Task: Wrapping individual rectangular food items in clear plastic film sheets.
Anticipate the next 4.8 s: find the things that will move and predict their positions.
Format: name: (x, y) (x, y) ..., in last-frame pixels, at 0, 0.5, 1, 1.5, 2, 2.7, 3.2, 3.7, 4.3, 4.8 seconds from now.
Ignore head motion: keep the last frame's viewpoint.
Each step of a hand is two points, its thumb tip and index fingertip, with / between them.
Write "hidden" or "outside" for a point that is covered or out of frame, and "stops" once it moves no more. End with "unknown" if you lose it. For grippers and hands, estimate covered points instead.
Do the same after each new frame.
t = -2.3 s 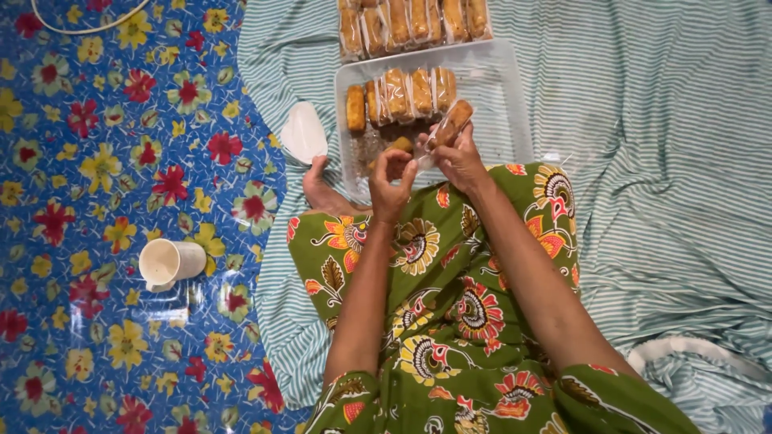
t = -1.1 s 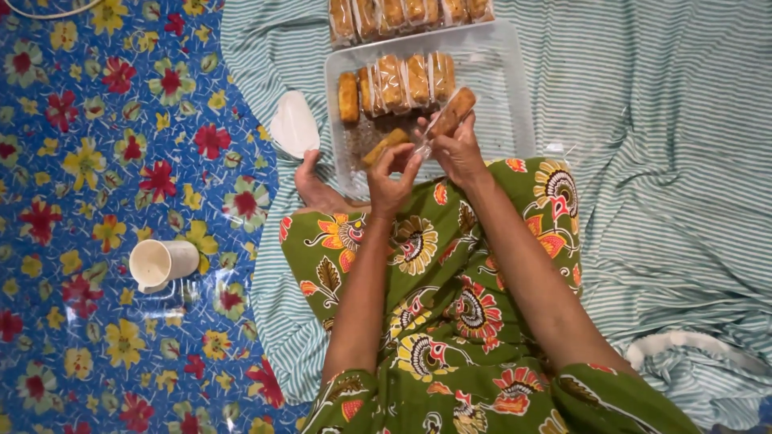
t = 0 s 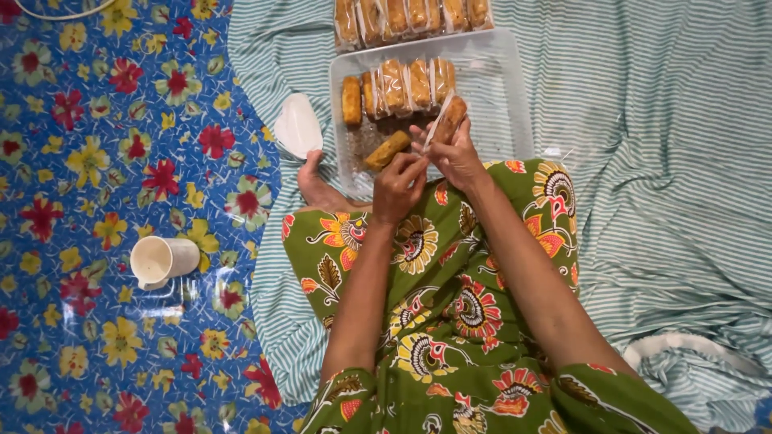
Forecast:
brown pastry bar in clear plastic film: (448, 122) (453, 120) (463, 115) (444, 118) (454, 118) (449, 117) (442, 120) (436, 123) (433, 125) (428, 129)
left hand: (424, 167)/(430, 162) (428, 169)/(431, 167) (416, 166)/(418, 163) (425, 160)/(419, 146) (427, 163)/(423, 157) (415, 157)/(412, 146) (425, 164)/(420, 152) (421, 163)/(421, 159) (415, 162)/(413, 166) (414, 159)/(412, 167)
right hand: (425, 152)/(451, 110) (427, 144)/(458, 106) (435, 137)/(468, 107) (420, 152)/(448, 106) (429, 142)/(459, 107) (425, 149)/(451, 113) (428, 136)/(440, 117) (431, 128)/(435, 118) (425, 137)/(426, 125) (423, 143)/(421, 128)

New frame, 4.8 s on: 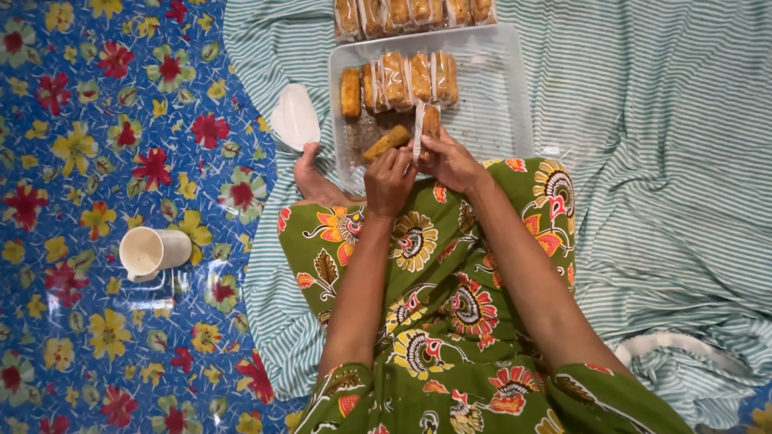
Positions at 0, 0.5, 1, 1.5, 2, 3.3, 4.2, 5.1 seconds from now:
brown pastry bar in clear plastic film: (428, 125) (424, 127) (430, 122) (410, 136) (401, 149) (413, 128) (423, 122) (416, 132)
left hand: (413, 156)/(411, 164) (409, 153)/(406, 158) (409, 153)/(414, 154) (405, 143)/(392, 129) (396, 139)/(375, 123) (376, 135)/(372, 126) (402, 148)/(404, 141) (411, 154)/(401, 138)
right hand: (423, 140)/(421, 124) (418, 143)/(415, 124) (420, 135)/(419, 118) (402, 178)/(402, 131) (406, 193)/(396, 138) (418, 137)/(419, 111) (428, 133)/(435, 108) (416, 150)/(419, 116)

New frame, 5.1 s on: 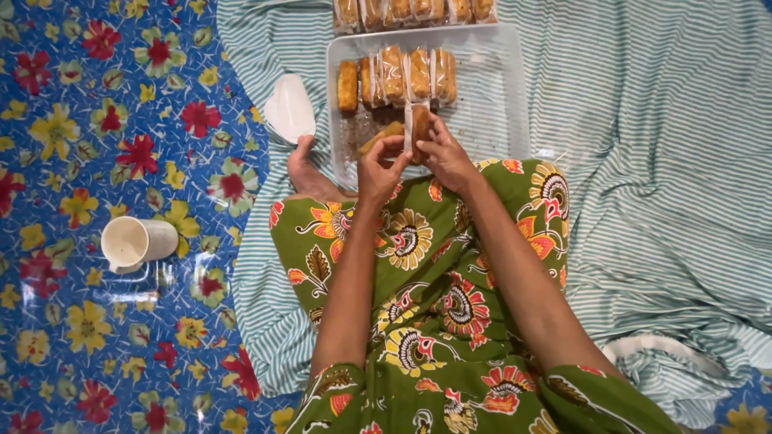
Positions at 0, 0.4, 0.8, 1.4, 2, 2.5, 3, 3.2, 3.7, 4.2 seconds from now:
brown pastry bar in clear plastic film: (419, 130) (411, 135) (400, 145) (401, 147) (400, 148) (399, 146) (400, 146) (401, 147) (418, 128) (413, 128)
left hand: (412, 153)/(403, 136) (399, 141)/(395, 131) (387, 139)/(387, 129) (387, 145)/(388, 132) (383, 145)/(385, 132) (384, 146)/(386, 136) (386, 145)/(390, 133) (387, 148)/(393, 129) (393, 144)/(393, 128) (397, 145)/(402, 134)
right hand: (417, 148)/(421, 115) (407, 161)/(414, 113) (403, 172)/(394, 127) (406, 167)/(397, 125) (408, 172)/(396, 127) (408, 174)/(395, 128) (408, 170)/(397, 125) (409, 171)/(397, 128) (418, 151)/(421, 111) (415, 165)/(420, 112)

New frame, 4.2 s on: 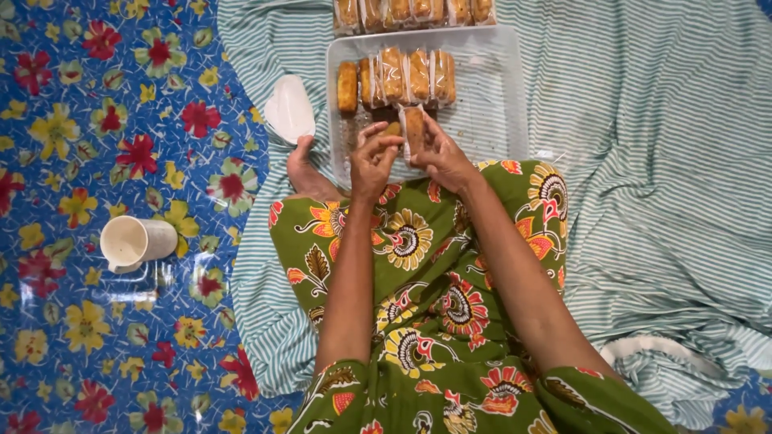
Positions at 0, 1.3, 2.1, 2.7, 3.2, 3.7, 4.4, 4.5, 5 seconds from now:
brown pastry bar in clear plastic film: (413, 131) (422, 125) (415, 124) (363, 82) (366, 76) stops
left hand: (396, 148)/(401, 137) (423, 160)/(402, 132) (410, 150)/(399, 133) (367, 97)/(352, 94) (368, 83)/(353, 84) (363, 91)/(351, 100) (363, 99)/(348, 103) (362, 98)/(353, 103) (361, 94)/(365, 100)
right hand: (414, 168)/(419, 116) (419, 147)/(431, 107) (415, 143)/(427, 103) (433, 127)/(439, 102) (437, 120)/(438, 98) stops

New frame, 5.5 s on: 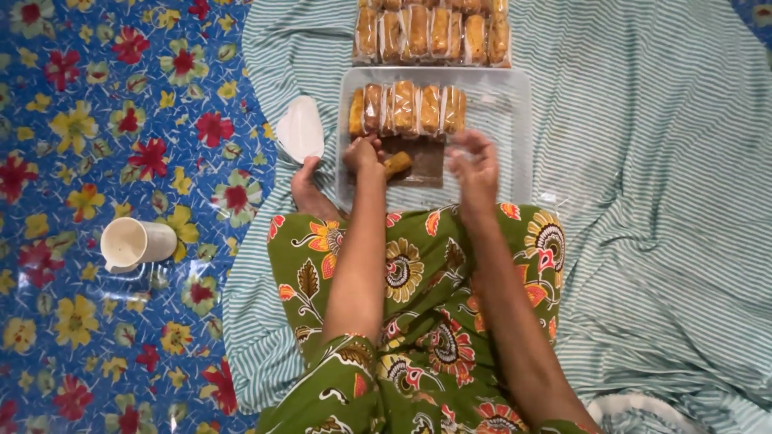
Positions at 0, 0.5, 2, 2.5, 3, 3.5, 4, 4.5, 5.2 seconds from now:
left hand: (374, 136)/(374, 136) (380, 145)/(372, 140) (403, 179)/(404, 155) (381, 185)/(391, 136) (385, 178)/(412, 141) (454, 222)/(450, 165) (373, 171)/(411, 152) (435, 201)/(434, 155) (429, 227)/(443, 179)
right hand: (454, 153)/(469, 131) (733, 215)/(756, 89) (390, 177)/(415, 138) (422, 137)/(444, 118) (387, 177)/(387, 127) (450, 151)/(424, 127) (378, 173)/(375, 133) (454, 168)/(410, 153) (434, 161)/(428, 139)

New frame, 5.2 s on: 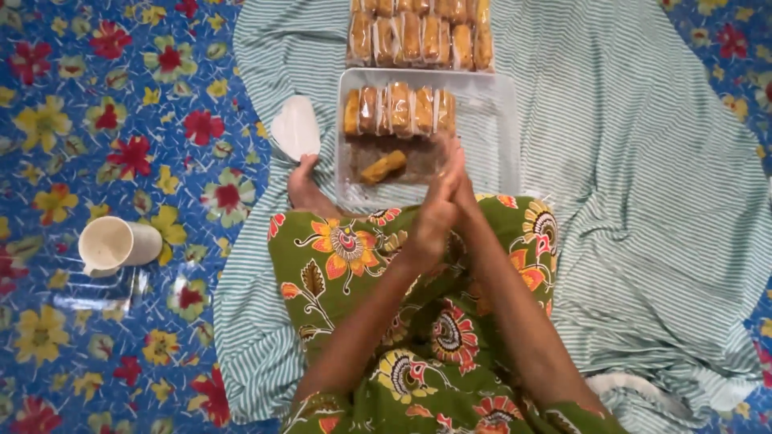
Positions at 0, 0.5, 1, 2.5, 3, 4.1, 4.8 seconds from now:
left hand: (458, 204)/(467, 159) (426, 162)/(402, 129) (495, 219)/(492, 167) (389, 165)/(385, 165) (386, 157)/(381, 169) (392, 183)/(393, 183) (392, 187)/(395, 188)
right hand: (449, 147)/(439, 128) (439, 171)/(421, 123) (485, 158)/(439, 146) (443, 193)/(442, 175) (440, 192)/(443, 189) (548, 158)/(550, 143) (559, 199)/(560, 206)

